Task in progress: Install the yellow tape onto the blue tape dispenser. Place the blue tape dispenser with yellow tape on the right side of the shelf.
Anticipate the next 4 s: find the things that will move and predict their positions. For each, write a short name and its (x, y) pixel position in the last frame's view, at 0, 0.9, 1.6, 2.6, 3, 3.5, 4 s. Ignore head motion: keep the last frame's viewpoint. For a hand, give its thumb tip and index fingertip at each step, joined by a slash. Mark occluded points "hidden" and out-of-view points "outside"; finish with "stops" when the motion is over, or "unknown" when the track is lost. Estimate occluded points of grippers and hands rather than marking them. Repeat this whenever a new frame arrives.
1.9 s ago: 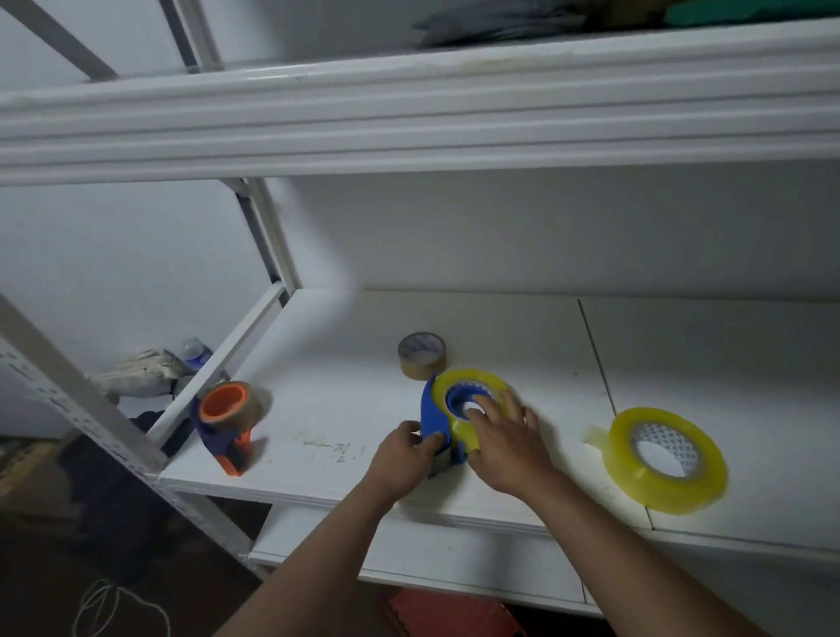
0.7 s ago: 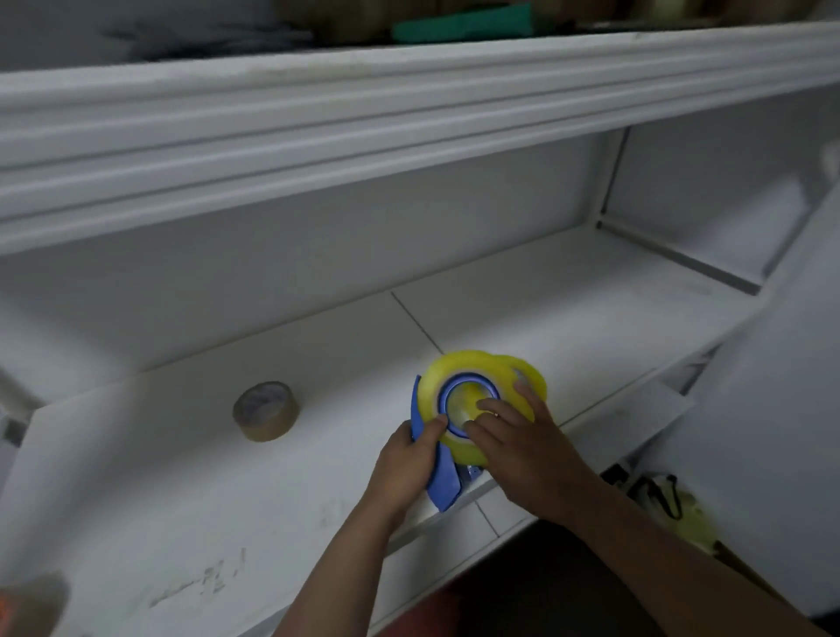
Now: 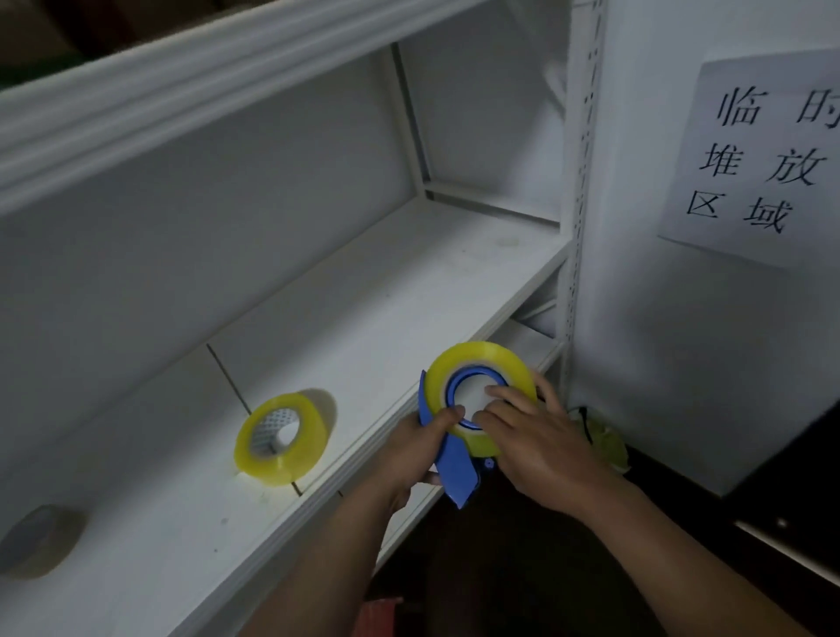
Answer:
blue tape dispenser with yellow tape: (472, 407) (459, 260) (459, 214) (500, 195) (501, 199) (506, 187) (495, 206)
left hand: (462, 403)/(460, 413) (455, 265)/(459, 282) (456, 230)/(464, 243) (488, 213)/(489, 232) (489, 214)/(491, 236) (461, 238)/(464, 245) (394, 309)/(404, 318)
right hand: (509, 452)/(483, 422) (491, 286)/(503, 233) (479, 233)/(477, 208) (508, 214)/(503, 198) (508, 217)/(503, 207) (504, 181)/(497, 180) (416, 296)/(405, 283)

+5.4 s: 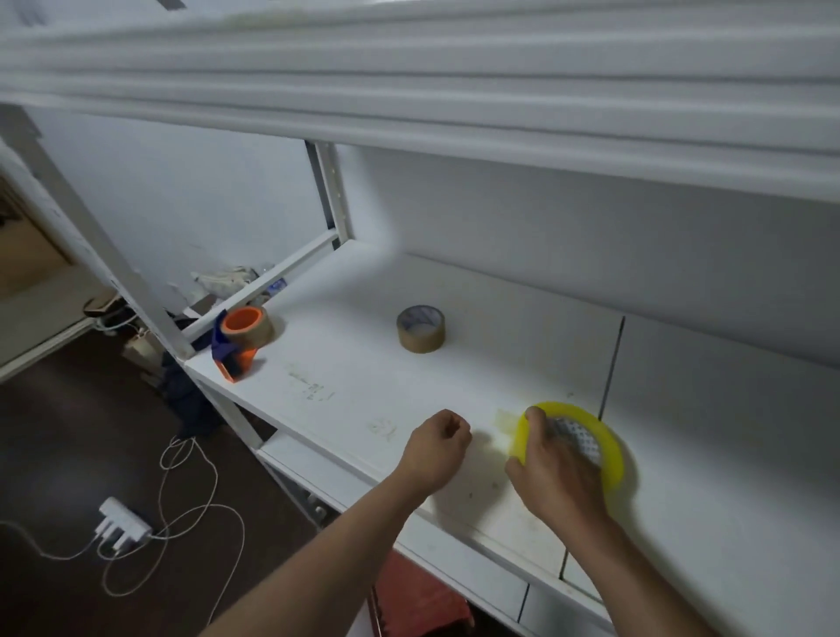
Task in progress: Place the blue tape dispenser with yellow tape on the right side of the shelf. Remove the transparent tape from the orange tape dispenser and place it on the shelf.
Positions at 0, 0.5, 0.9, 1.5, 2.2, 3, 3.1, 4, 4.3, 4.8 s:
large yellow tape roll: (572, 447) (431, 399) (371, 390) (354, 386) stops
small brown tape roll: (421, 328) (421, 328) (421, 328) (430, 328) (447, 266) stops
small tan transparent tape roll: (248, 327) (248, 327) (248, 327) (248, 327) (248, 327) (248, 326) (249, 326) (291, 329) (293, 327) (352, 324)
orange and navy tape dispenser: (235, 347) (235, 347) (235, 347) (235, 347) (235, 347) (234, 345) (230, 348) (245, 345) (247, 347) (248, 360)
left hand: (462, 431)/(468, 436) (344, 371)/(353, 364) (317, 361)/(322, 362) (312, 359)/(340, 362) (324, 357)/(334, 371) (218, 334)/(224, 344) (211, 339)/(220, 343) (228, 314)/(242, 305) (228, 313)/(237, 305) (221, 336)/(232, 336)
right hand: (517, 449)/(532, 406) (389, 441)/(401, 387) (328, 412)/(348, 370) (396, 332)/(409, 326) (358, 333)/(375, 317) (249, 362)/(273, 359) (239, 363)/(265, 358) (265, 318)/(272, 316) (271, 314)/(264, 325) (328, 312)/(339, 316)

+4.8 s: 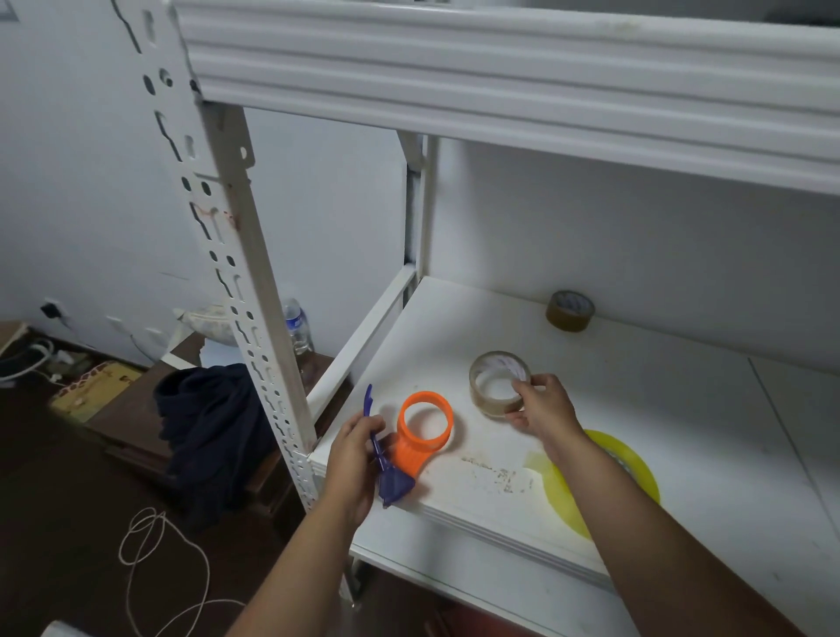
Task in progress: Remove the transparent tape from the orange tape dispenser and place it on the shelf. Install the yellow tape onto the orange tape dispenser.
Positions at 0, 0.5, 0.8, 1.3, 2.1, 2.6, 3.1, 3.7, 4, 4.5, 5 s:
large yellow tape roll: (609, 478) (609, 478) (609, 478) (609, 478) (609, 478) (609, 478) (609, 478) (605, 481) (631, 453) (595, 447) (582, 463)
small tan transparent tape roll: (500, 385) (484, 396) (481, 398) (481, 394) (496, 299) stops
orange and navy tape dispenser: (409, 448) (416, 453) (415, 451) (415, 453) (415, 452) (415, 452) (428, 449) (484, 432) (509, 455) (512, 466) (508, 467)
left hand: (382, 421)/(382, 417) (391, 419)/(387, 420) (389, 418)/(386, 421) (389, 419)/(389, 425) (389, 419)/(391, 425) (390, 417)/(394, 428) (410, 405)/(413, 420) (479, 402)/(475, 422) (506, 406)/(503, 432) (547, 403)/(543, 440) (540, 417)/(534, 408)
right hand: (515, 380)/(522, 383) (501, 395)/(509, 405) (500, 397)/(508, 410) (473, 407)/(478, 415) (459, 399)/(472, 366) (444, 463)/(444, 442) (504, 448)/(507, 426) (562, 514)/(580, 489) (611, 488)/(618, 457) (596, 501)/(590, 467) (591, 518)/(581, 479)

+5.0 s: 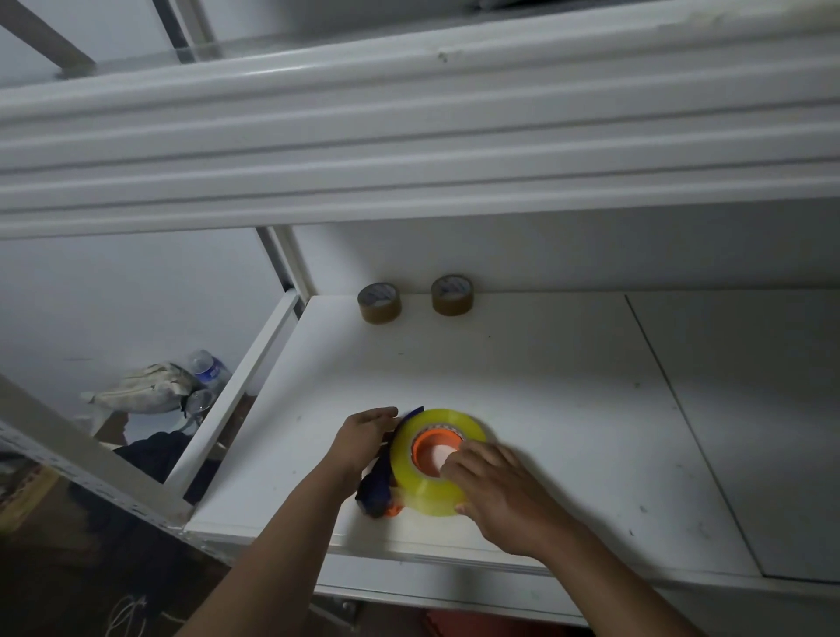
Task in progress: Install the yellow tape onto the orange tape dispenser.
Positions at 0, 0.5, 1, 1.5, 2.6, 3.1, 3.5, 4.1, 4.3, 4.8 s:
large yellow tape roll: (440, 458) (440, 455) (446, 450) (444, 451) (443, 468) (445, 468) (434, 456) (430, 471) (427, 473) (425, 476)
orange and navy tape dispenser: (382, 479) (384, 477) (392, 455) (390, 444) (389, 445) (388, 445) (379, 457) (376, 470) stops
left hand: (400, 422)/(400, 413) (374, 451)/(388, 460) (370, 478)/(380, 447) (382, 480)/(390, 452) (388, 465)/(366, 428) (388, 463)/(376, 434) (365, 433)/(380, 442) (394, 435)/(395, 442) (392, 438)/(388, 441) (394, 434)/(385, 439)
right hand: (458, 510)/(442, 475) (449, 506)/(440, 472) (416, 500)/(433, 466) (399, 492)/(410, 431) (384, 471)/(400, 418) (386, 473)/(417, 412) (394, 485)/(404, 409) (388, 500)/(396, 429) (385, 503)/(381, 439) (372, 505)/(374, 454)

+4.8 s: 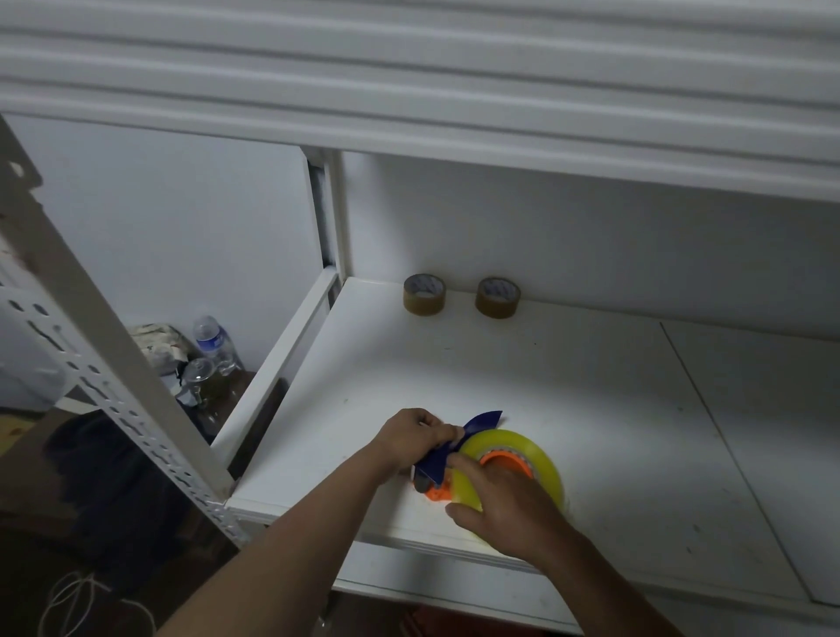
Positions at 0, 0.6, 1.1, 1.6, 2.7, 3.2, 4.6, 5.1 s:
left hand: (464, 429)/(445, 433) (392, 458)/(401, 461) (435, 503)/(437, 494) (431, 488)/(432, 500) (416, 477)/(409, 483) (417, 470)/(411, 487) (415, 466)/(409, 481) (402, 470)/(398, 480)
right hand: (446, 499)/(445, 447) (451, 508)/(441, 468) (452, 508)/(442, 474) (451, 502)/(443, 460) (444, 506)/(452, 437) (444, 500)/(455, 419) (452, 512)/(453, 437) (452, 516)/(456, 441)

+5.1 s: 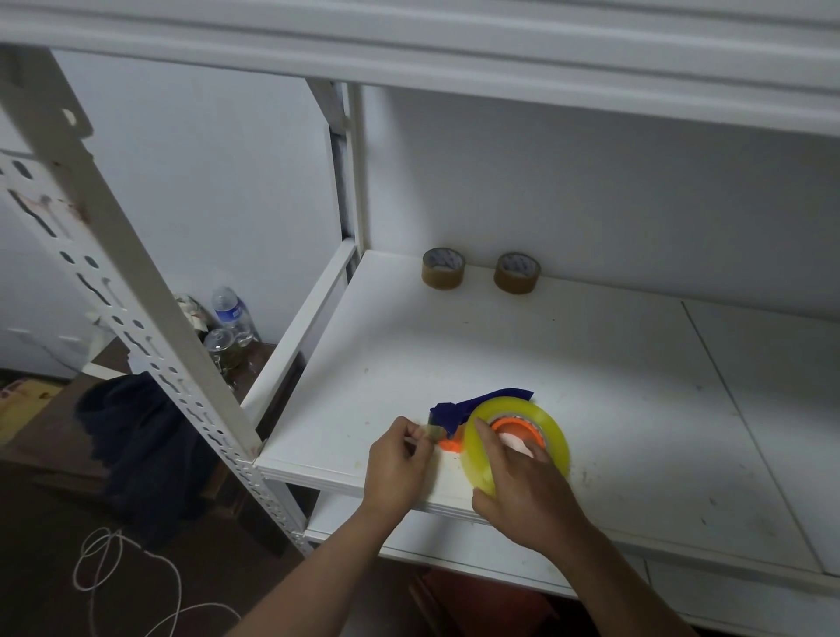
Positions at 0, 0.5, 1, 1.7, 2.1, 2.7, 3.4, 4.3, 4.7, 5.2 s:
large yellow tape roll: (516, 444) (512, 449) (513, 450) (511, 449) (511, 451) (511, 454) (519, 457) (532, 454) (531, 448) (527, 442)
orange and navy tape dispenser: (453, 419) (451, 418) (451, 417) (451, 416) (453, 415) (454, 416) (458, 431) (469, 430) (469, 420) (468, 411)
left hand: (424, 435)/(421, 444) (421, 432)/(414, 441) (409, 428)/(407, 431) (401, 424)/(408, 427) (398, 421)/(404, 421) (388, 408)/(389, 406) (403, 403)/(410, 407) (390, 413)/(401, 423) (384, 425)/(394, 425) (379, 419)/(391, 420)
right hand: (473, 478)/(478, 408) (467, 485)/(469, 410) (462, 489)/(472, 417) (472, 496)/(492, 471) (460, 479)/(488, 456) (470, 493)/(488, 455) (486, 504)/(496, 465) (498, 491)/(514, 468) (480, 470)/(509, 454) (469, 453)/(499, 445)

